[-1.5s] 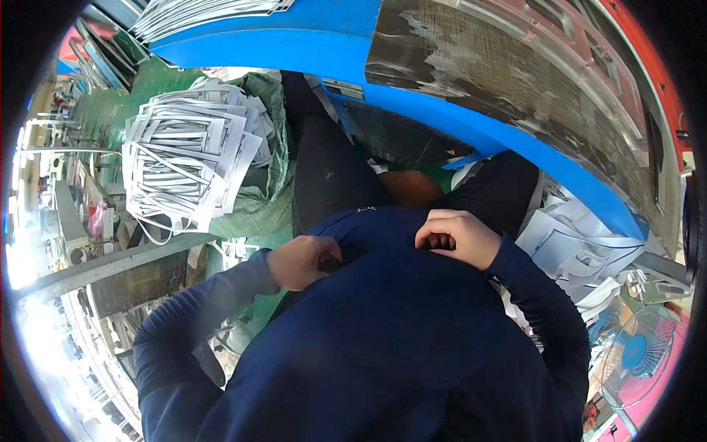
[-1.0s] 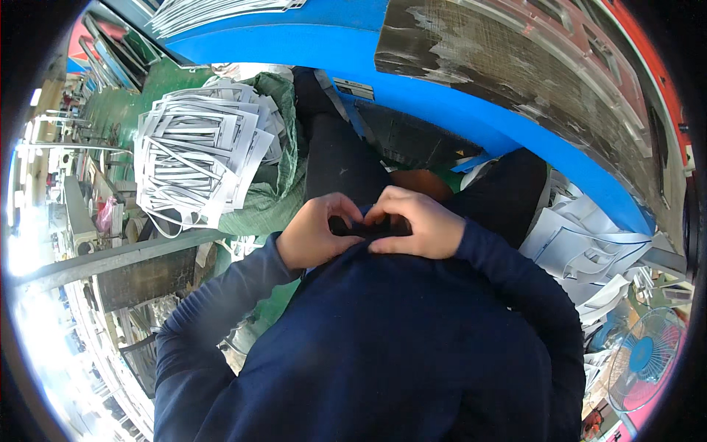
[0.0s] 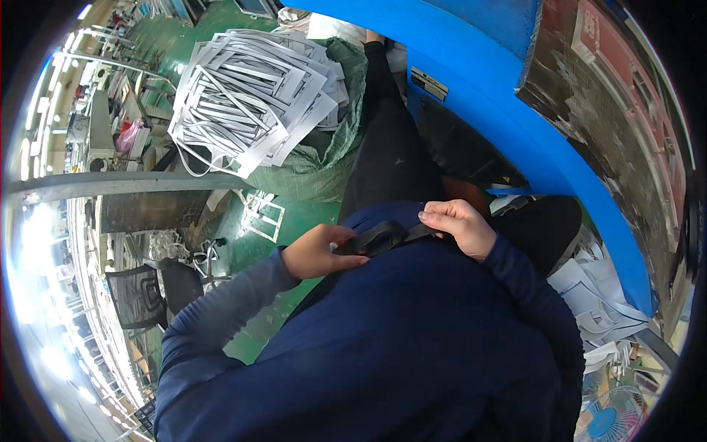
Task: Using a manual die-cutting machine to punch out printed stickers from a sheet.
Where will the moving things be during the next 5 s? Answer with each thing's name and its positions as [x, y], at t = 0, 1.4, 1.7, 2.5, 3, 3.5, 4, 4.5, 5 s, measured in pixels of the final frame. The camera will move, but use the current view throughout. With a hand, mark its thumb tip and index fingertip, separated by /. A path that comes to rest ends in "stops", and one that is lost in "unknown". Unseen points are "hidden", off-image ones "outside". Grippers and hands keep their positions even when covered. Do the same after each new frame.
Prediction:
black waist bag: [381, 238] [416, 177] [511, 275] [556, 425] [554, 413] [550, 440] [527, 414] [534, 397] [527, 382]
left hand: [363, 264]/[357, 251] [460, 239]/[463, 199] [579, 314]/[582, 292] [554, 354]/[617, 323] [556, 342]/[583, 331] [523, 397]/[532, 384] [574, 429]/[575, 422] [586, 387]/[594, 379] [581, 363]/[590, 354]
right hand: [421, 215]/[438, 237] [498, 232]/[495, 231] [517, 321]/[553, 291] [602, 435]/[587, 438] [594, 427]/[591, 428] unknown

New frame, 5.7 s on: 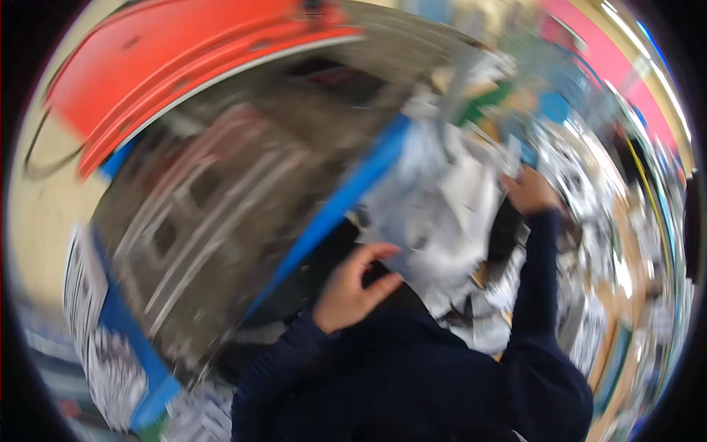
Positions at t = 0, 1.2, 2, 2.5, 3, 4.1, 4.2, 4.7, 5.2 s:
clear acrylic cutting die: [199, 210] [194, 219] [241, 31] [202, 103] [182, 245] [169, 273] [172, 273] [201, 247] [203, 241]
printed sticker sheet: hidden [88, 277] [137, 218] [195, 224] stops
left hand: [401, 282]/[399, 252] [87, 300]/[83, 293] [145, 261]/[142, 237] [191, 337]/[120, 253] [167, 365]/[122, 314] [199, 366]/[136, 314] [200, 368]/[137, 315] [185, 382]/[140, 328] [180, 380]/[136, 327]
right hand: [507, 179]/[521, 184] [276, 219]/[235, 185] [330, 109]/[327, 59] [323, 144]/[324, 72] [271, 237]/[226, 202] [278, 249]/[233, 214] [286, 243]/[226, 198] [306, 224]/[242, 141] [302, 229]/[238, 143]

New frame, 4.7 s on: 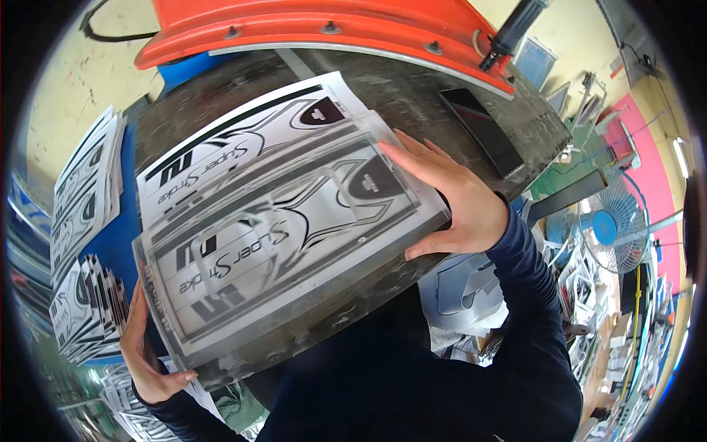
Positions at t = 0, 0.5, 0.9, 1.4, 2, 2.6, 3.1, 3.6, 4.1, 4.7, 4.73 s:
clear acrylic cutting die: [285, 234] [286, 229] [286, 230] [288, 233] [275, 242] [268, 240] [269, 233] stops
red press swing arm: [337, 20] [337, 20] [337, 20] [337, 20] [337, 20] [337, 20] outside outside [256, 64] [179, 137] [178, 135]
left hand: [197, 373]/[144, 280] [193, 372]/[138, 277] [193, 372]/[137, 279] [192, 374]/[139, 279] [215, 372]/[148, 282] [216, 364]/[149, 275] [156, 367]/[125, 265] [169, 405]/[98, 265] unknown
right hand: [409, 256]/[387, 141] [406, 261]/[387, 143] [405, 259]/[386, 143] [408, 256]/[386, 143] [424, 251]/[397, 147] [435, 233]/[411, 126] outside/[511, 7] [526, 16]/[520, 26] [509, 96]/outside [496, 25]/outside [492, 31]/outside

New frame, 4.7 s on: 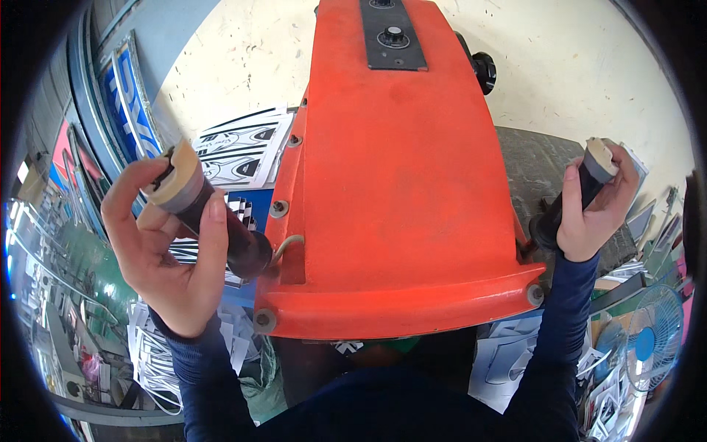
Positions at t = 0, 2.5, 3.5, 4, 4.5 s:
red press swing arm: [403, 166] [452, 110] stops
left hand: [211, 201]/[149, 157] outside outside [246, 342]/[235, 309] [287, 311]/[289, 279]

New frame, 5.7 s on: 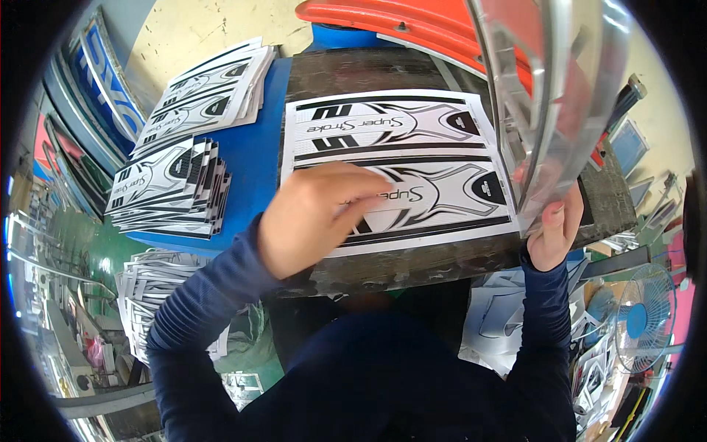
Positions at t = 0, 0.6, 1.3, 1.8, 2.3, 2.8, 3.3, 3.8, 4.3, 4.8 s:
clear acrylic cutting die: [550, 99] [583, 135] [556, 117] [560, 80] [446, 110] [381, 180] [377, 178] [381, 182] [405, 185] [413, 182]
printed sticker sheet: [398, 160] [398, 160] [398, 160] [397, 148] [410, 210] [400, 212] stops
cut-out printed sticker: [414, 201] [423, 154] [98, 163] [157, 176] stops
left hand: [375, 217]/[381, 187] [390, 162]/[390, 152] [96, 202]/[91, 187] [366, 187]/[370, 118] [378, 284]/[385, 185] [301, 266]/[274, 154] [300, 260]/[280, 156] [294, 261]/[280, 161] [276, 268]/[266, 167] [272, 263]/[258, 168]
right hand: [557, 211]/[532, 162] [593, 214]/[555, 159] [605, 209]/[564, 161] [571, 207]/[558, 161] [517, 229]/[547, 173] [454, 250]/[472, 195] [447, 254]/[466, 198] [455, 255]/[468, 184] [488, 253]/[507, 160] [485, 254]/[507, 159]

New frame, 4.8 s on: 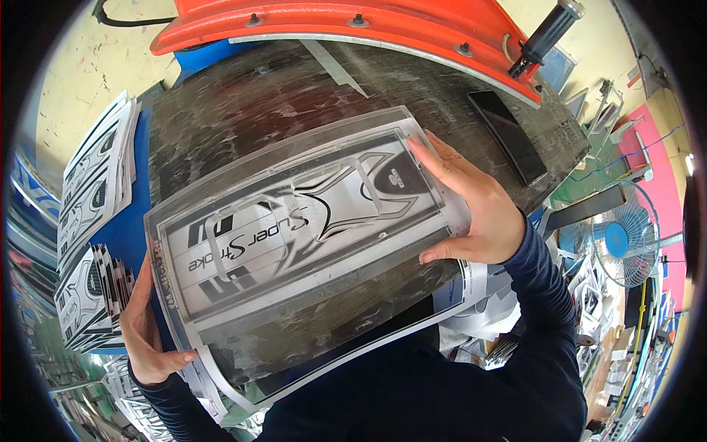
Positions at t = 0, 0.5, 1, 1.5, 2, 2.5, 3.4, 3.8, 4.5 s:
clear acrylic cutting die: [296, 223] [297, 222] [294, 224] [283, 230] [233, 251] [229, 248] [228, 308] [228, 308] hidden
red press swing arm: [359, 18] [359, 18] [359, 18] [359, 18] [359, 18] [359, 18] outside [311, 6] [251, 115]
left hand: [199, 358]/[151, 252] [198, 358]/[151, 253] [199, 360]/[151, 254] [204, 361]/[150, 254] [220, 352]/[160, 254] [219, 346]/[158, 253] [129, 341]/[116, 243] [194, 335]/[81, 189] unknown
right hand: [422, 260]/[416, 140] [423, 265]/[417, 141] [427, 263]/[416, 144] [423, 259]/[410, 147] [440, 251]/[424, 144] [438, 251]/[426, 142] [551, 17]/[550, 24] [581, 68]/[535, 34] [560, 4]/outside

